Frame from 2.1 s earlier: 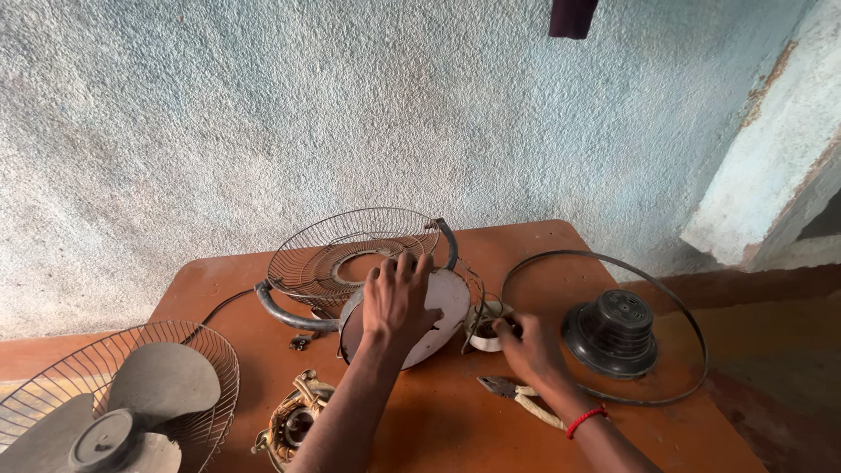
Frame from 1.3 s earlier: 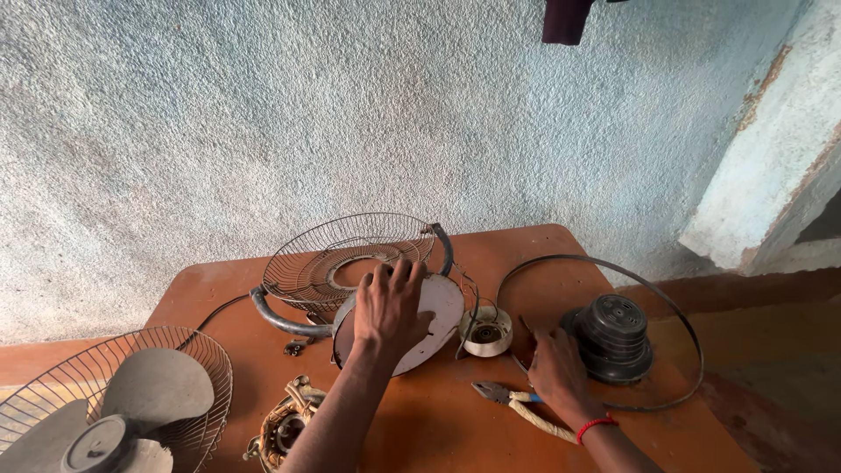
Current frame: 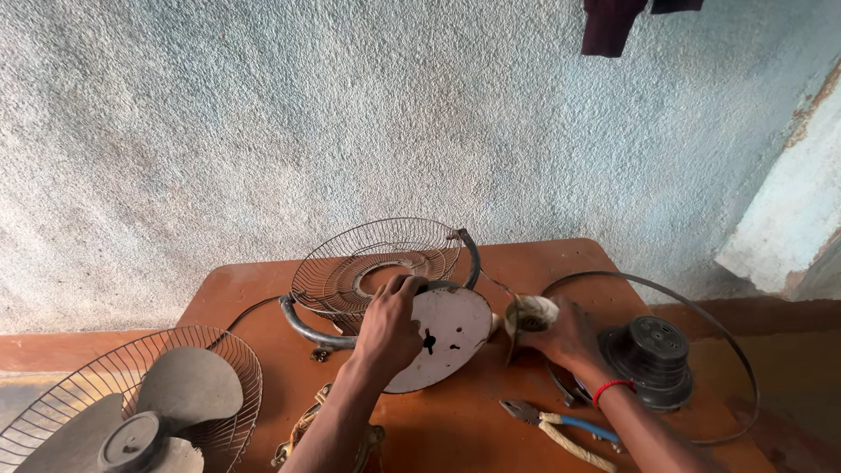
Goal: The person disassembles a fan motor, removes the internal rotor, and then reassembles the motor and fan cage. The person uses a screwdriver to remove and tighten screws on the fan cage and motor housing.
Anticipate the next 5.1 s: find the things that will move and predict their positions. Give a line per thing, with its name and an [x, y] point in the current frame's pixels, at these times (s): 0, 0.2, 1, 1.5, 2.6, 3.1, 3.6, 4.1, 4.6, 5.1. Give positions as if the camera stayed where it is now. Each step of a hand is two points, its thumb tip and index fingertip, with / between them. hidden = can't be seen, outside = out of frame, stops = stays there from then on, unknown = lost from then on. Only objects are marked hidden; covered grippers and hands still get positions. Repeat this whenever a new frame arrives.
black fan stand with rear wire cage: [394, 292] [394, 290] [392, 289] [389, 290] [396, 297] [402, 279] [416, 278] [425, 290] [426, 300] [438, 325]
white motor end cover: [532, 318] [542, 308] [556, 301] [563, 307] stops
left hand: [411, 329]/[423, 283] [410, 328]/[421, 282] [412, 325]/[418, 279] [400, 287]/[396, 284] [341, 298]/[304, 312] [343, 293]/[306, 293] [348, 320]/[309, 310] [353, 345]/[307, 327] [352, 374]/[301, 356] [354, 419]/[293, 397]
right hand: [515, 340]/[545, 312] [528, 322]/[560, 301] [559, 311]/[577, 295] [473, 261]/[489, 261] [455, 272]/[490, 269] [469, 272]/[507, 265] [493, 307]/[517, 305] [511, 338]/[538, 308] [513, 356]/[539, 323] [518, 389]/[544, 358]

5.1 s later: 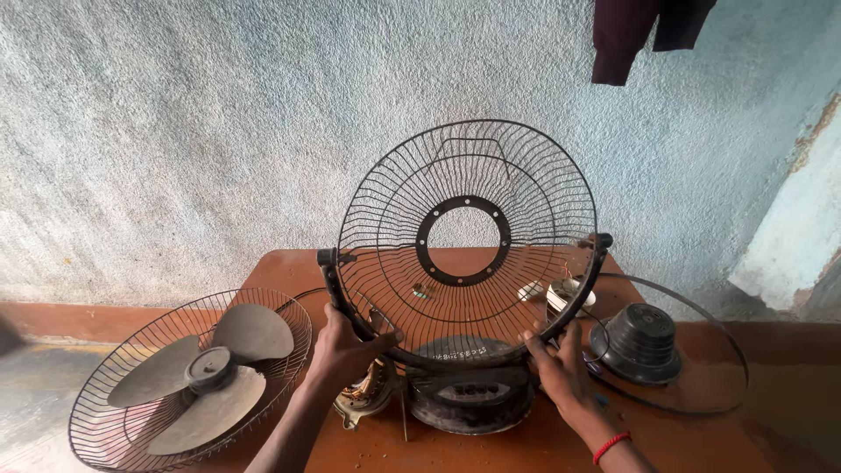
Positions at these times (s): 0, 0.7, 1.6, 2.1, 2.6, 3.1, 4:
black fan stand with rear wire cage: [465, 277] [466, 285] [469, 289] [461, 279] [436, 272] stops
metal fan motor with copper windings: [369, 390] [369, 390] [365, 373] [365, 376] [367, 383] stops
left hand: [398, 335]/[351, 321] [382, 354]/[349, 324] [382, 409]/[353, 341] [375, 410]/[346, 350] [376, 412]/[352, 354] [372, 418]/[349, 353] [378, 421]/[357, 350]
right hand: [527, 333]/[550, 317] [522, 350]/[542, 355] [528, 335]/[529, 341] [520, 317]/[528, 333] [495, 304]/[494, 314] [492, 307]/[498, 324] [466, 345]/[483, 361]

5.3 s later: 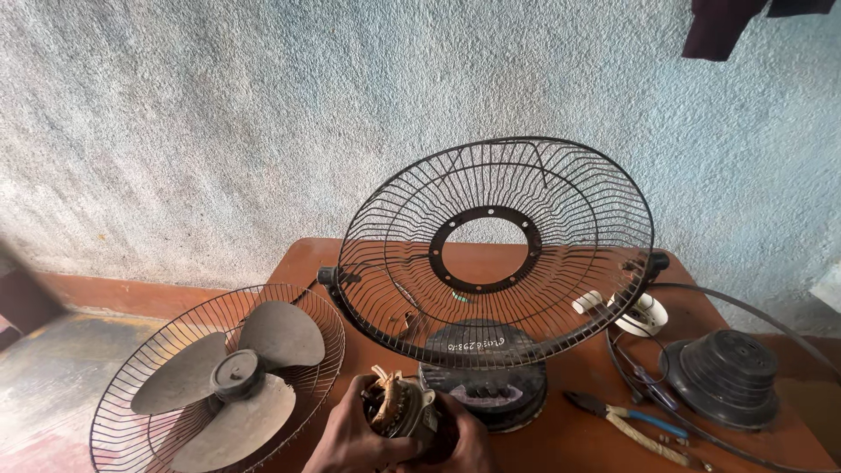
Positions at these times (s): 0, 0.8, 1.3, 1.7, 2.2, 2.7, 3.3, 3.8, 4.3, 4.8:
metal fan motor with copper windings: [401, 409] [414, 408] [421, 405] [434, 403] [433, 404] [433, 398] [435, 400] [430, 408] [420, 408] [455, 405]
left hand: [412, 442]/[384, 380] [400, 392]/[404, 398] [419, 402]/[411, 393] [436, 408]/[417, 387] [429, 408]/[420, 393] [393, 378]/[427, 374] [387, 380]/[429, 366] [387, 382]/[422, 378] [431, 405]/[405, 379] [490, 440]/[410, 368]
right hand: [403, 461]/[412, 388] [418, 449]/[434, 369] [430, 445]/[445, 370] [447, 436]/[453, 376] [448, 430]/[454, 383] [460, 433]/[452, 368] [479, 414]/[463, 371] [476, 418]/[461, 379] [487, 407]/[485, 406] [472, 404]/[470, 414]

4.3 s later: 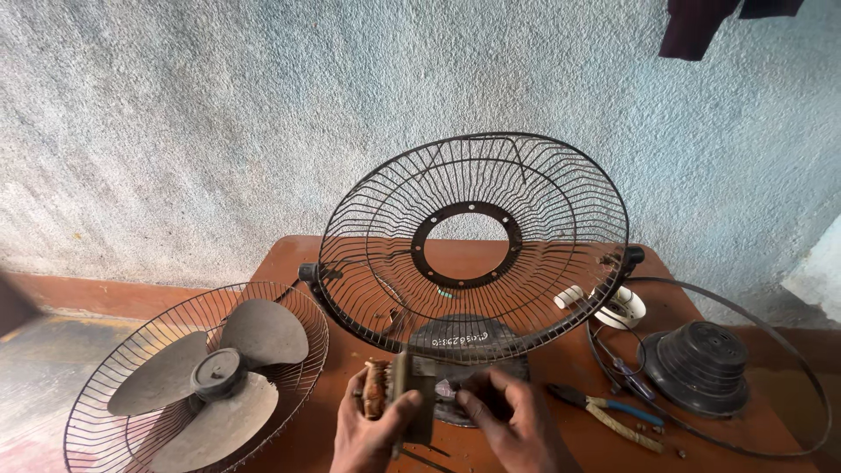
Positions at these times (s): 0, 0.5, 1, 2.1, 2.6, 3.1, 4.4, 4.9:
metal fan motor with copper windings: [402, 397] [435, 393] [452, 399] [488, 366] [496, 354] [498, 348] [504, 334] [511, 328]
long thin motor bolt: hidden hidden hidden hidden [507, 286] [510, 282] [521, 274] [525, 268]
left hand: [412, 393]/[388, 369] [469, 426]/[391, 357] [464, 424]/[426, 368] [487, 415]/[477, 338] [485, 403]/[471, 311] [488, 396]/[471, 307] [487, 383]/[483, 298] [512, 386]/[478, 293]
right hand: [468, 394]/[466, 394] [452, 391]/[451, 401] [474, 391]/[458, 401] [513, 405]/[509, 321] [509, 393]/[522, 292] [515, 390]/[532, 293] [526, 378]/[525, 291] [550, 374]/[526, 277]

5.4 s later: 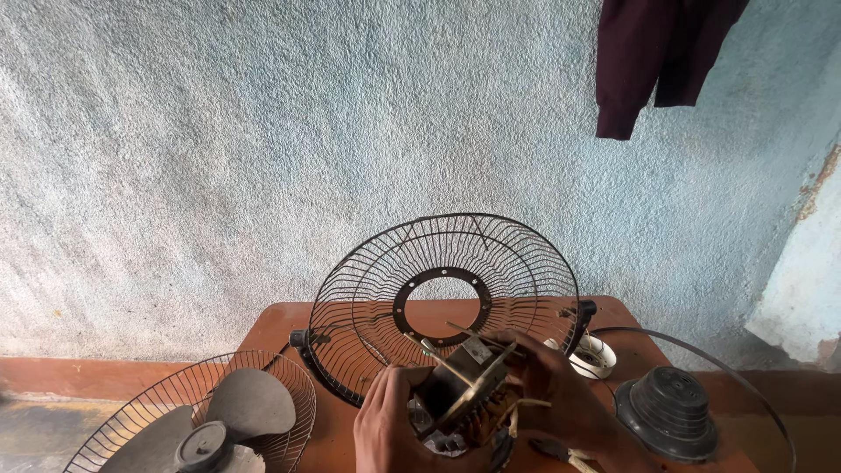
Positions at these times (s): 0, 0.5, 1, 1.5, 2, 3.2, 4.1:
metal fan motor with copper windings: [470, 389] [465, 401] [459, 393] [461, 404] [446, 396] [429, 385] [427, 426]
long thin motor bolt: [473, 335] [468, 336] [463, 337] [481, 350] [481, 343] [500, 396] [498, 388]
left hand: [491, 429]/[434, 376] [470, 425]/[422, 384] [472, 438]/[431, 379] [459, 439]/[435, 388] [451, 444]/[422, 385] [426, 439]/[402, 369] outside/[406, 427]
right hand: [505, 421]/[495, 333] [527, 366]/[494, 360] [504, 369]/[493, 352] [491, 339]/[471, 357] [474, 338]/[465, 325] [525, 387]/[518, 388] [500, 388]/[483, 374]

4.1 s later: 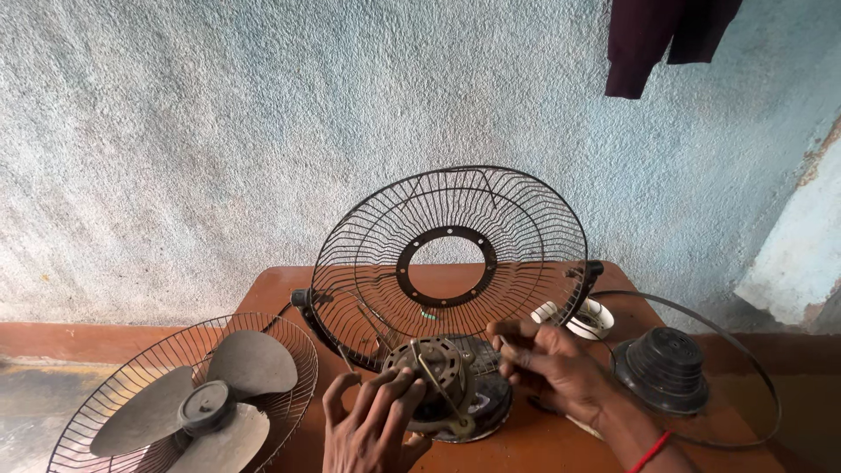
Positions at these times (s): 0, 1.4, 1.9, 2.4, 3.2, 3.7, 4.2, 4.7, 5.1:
metal fan motor with copper windings: [434, 384] [393, 452] [381, 450] [376, 453] [376, 449] [376, 449] [374, 446] [393, 442] [391, 437]
long thin motor bolt: [505, 347] [429, 398] [426, 420] outside hidden hidden hidden hidden hidden
left hand: [421, 433]/[413, 385] outside/[385, 458] outside/[373, 458] outside/[370, 456] outside/[370, 452] outside/[367, 454] outside/[363, 455] outside/[373, 449] [390, 472]/[326, 419]
right hand: [507, 347]/[489, 334] [422, 416]/[423, 396] [435, 424]/[428, 412] outside/[459, 472] outside/[410, 464] [423, 445]/[416, 429] [413, 472]/[384, 422] outside/[381, 415] outside/[389, 408]

